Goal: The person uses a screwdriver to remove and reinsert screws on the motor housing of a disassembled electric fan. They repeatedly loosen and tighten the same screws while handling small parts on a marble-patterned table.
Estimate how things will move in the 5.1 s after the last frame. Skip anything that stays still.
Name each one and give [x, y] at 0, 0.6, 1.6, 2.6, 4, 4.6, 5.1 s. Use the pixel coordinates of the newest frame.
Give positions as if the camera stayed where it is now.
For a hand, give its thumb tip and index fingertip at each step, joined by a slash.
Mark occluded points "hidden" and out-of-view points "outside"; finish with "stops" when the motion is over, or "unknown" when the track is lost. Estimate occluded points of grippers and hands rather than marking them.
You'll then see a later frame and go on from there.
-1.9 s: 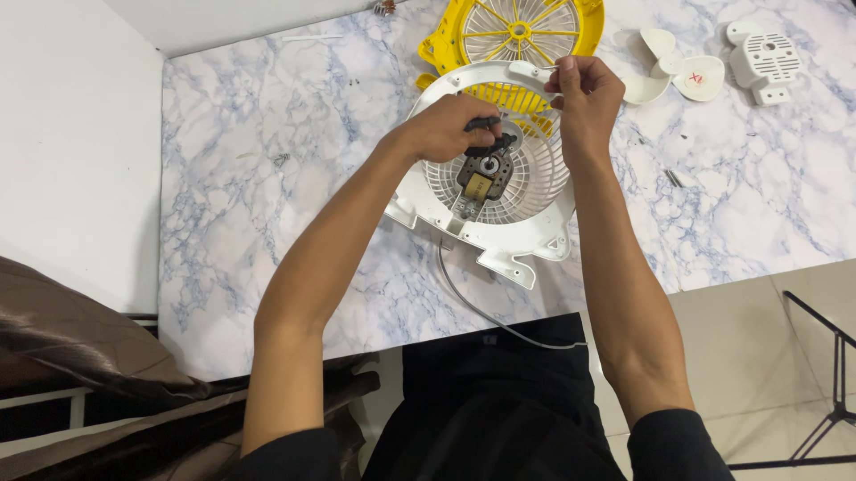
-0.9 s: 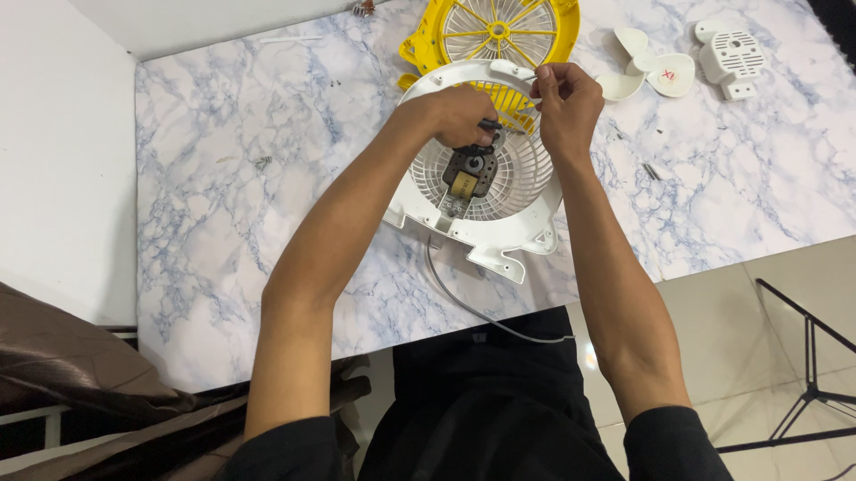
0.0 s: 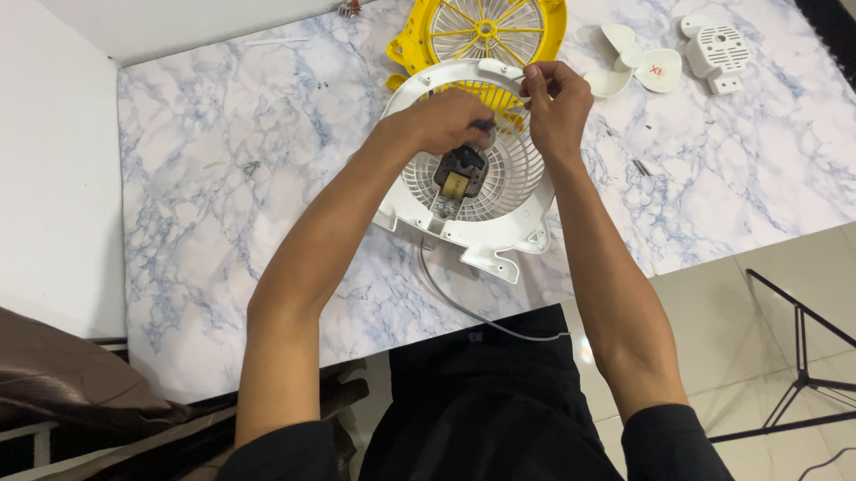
short dark tool with metal shaft: [483, 126] [465, 144] [454, 138] [457, 127] [450, 115] [450, 101] [434, 87]
left hand: [483, 145]/[480, 136] [462, 168]/[467, 151] [461, 157]/[470, 141] [452, 151]/[442, 142] [464, 136]/[442, 132] [462, 108]/[446, 116] [455, 92]/[447, 91]
right hand: [531, 65]/[527, 72] [532, 64]/[529, 72] [517, 84]/[514, 83] [489, 164]/[492, 157] [486, 147]/[488, 135] [484, 162]/[482, 150] [480, 178]/[487, 160]

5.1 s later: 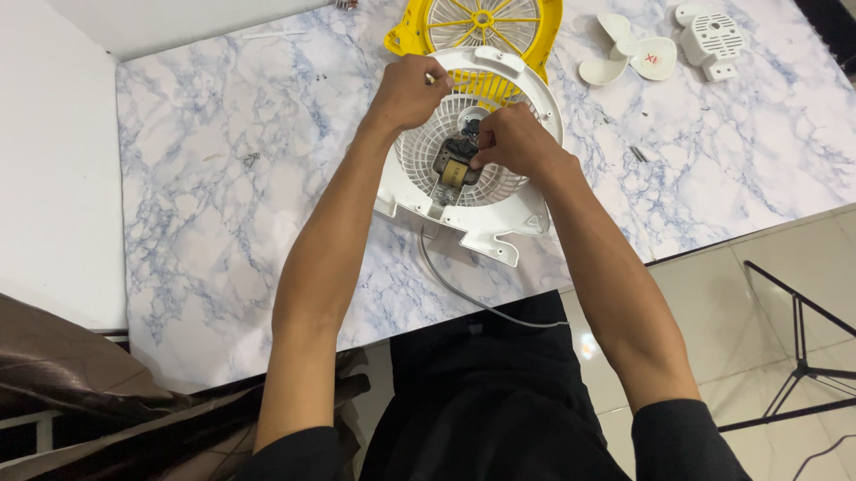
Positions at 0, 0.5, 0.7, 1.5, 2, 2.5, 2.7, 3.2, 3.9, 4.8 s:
short dark tool with metal shaft: [433, 79] [461, 119] hidden hidden hidden [475, 116] [476, 109] [482, 119] hidden hidden
left hand: [453, 83]/[446, 82] [462, 129]/[463, 126] [465, 131]/[465, 131] [475, 129]/[497, 110] [497, 128]/[511, 101] [506, 127]/[508, 106] [493, 116]/[502, 103] [502, 129]/[512, 117] [487, 126]/[484, 133] [488, 135]/[481, 137]
right hand: [479, 168]/[486, 150] [508, 126]/[505, 114] [506, 124]/[504, 111] [496, 137]/[489, 118] [479, 140]/[482, 89] [477, 138]/[482, 99] [484, 146]/[483, 112] [486, 152]/[488, 122] [549, 84]/[522, 102] [558, 109]/[533, 74]

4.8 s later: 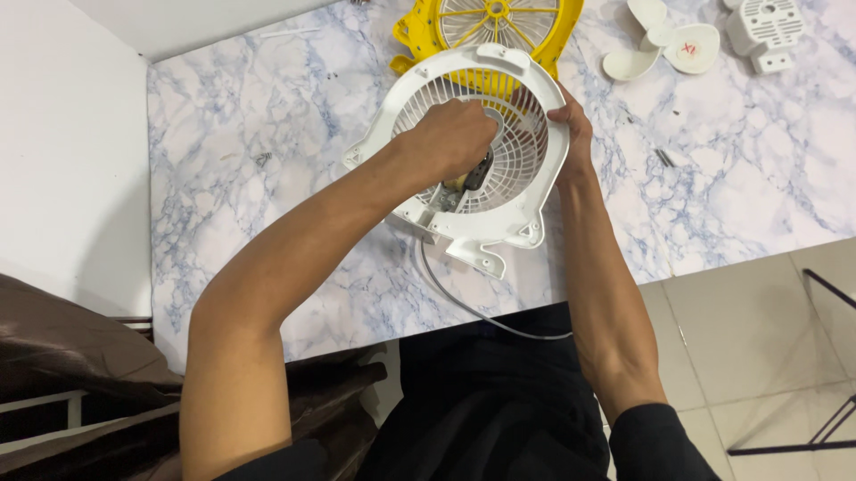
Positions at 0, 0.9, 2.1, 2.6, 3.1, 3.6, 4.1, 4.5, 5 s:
white fan grille housing with motor: [468, 144] [471, 113] [458, 127] [454, 128] [457, 126] [467, 142] [467, 123] [465, 114] [463, 114]
left hand: [478, 143]/[473, 145] [478, 147]/[476, 146] [469, 136]/[458, 142] [476, 152]/[477, 150] [463, 146]/[459, 134] [477, 145]/[473, 144] [478, 128]/[478, 128] stops
right hand: [557, 115]/[534, 77] [564, 90]/[540, 32] [547, 99]/[516, 61] [544, 105]/[512, 67] [523, 108]/[509, 45] [533, 117]/[514, 56] [540, 96]/[524, 44] [541, 86]/[527, 33] [533, 84]/[519, 27]

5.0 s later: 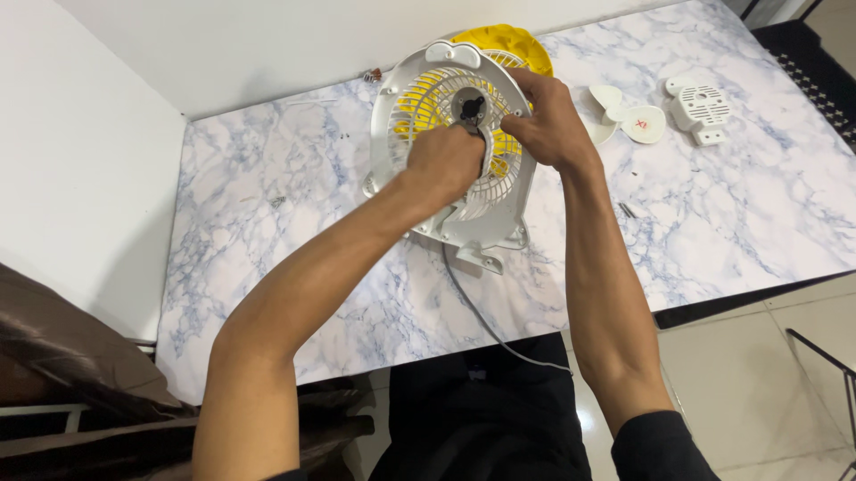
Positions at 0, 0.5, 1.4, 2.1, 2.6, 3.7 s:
short dark tool with metal shaft: hidden hidden hidden hidden [462, 125] [474, 146]
left hand: [467, 160]/[467, 160] [461, 154]/[464, 151] [474, 155]/[471, 149] [472, 158]/[479, 148] [458, 134]/[450, 131] [464, 152]/[459, 145]
right hand: [507, 121]/[495, 79] [511, 116]/[499, 79] [519, 123]/[512, 83] stops

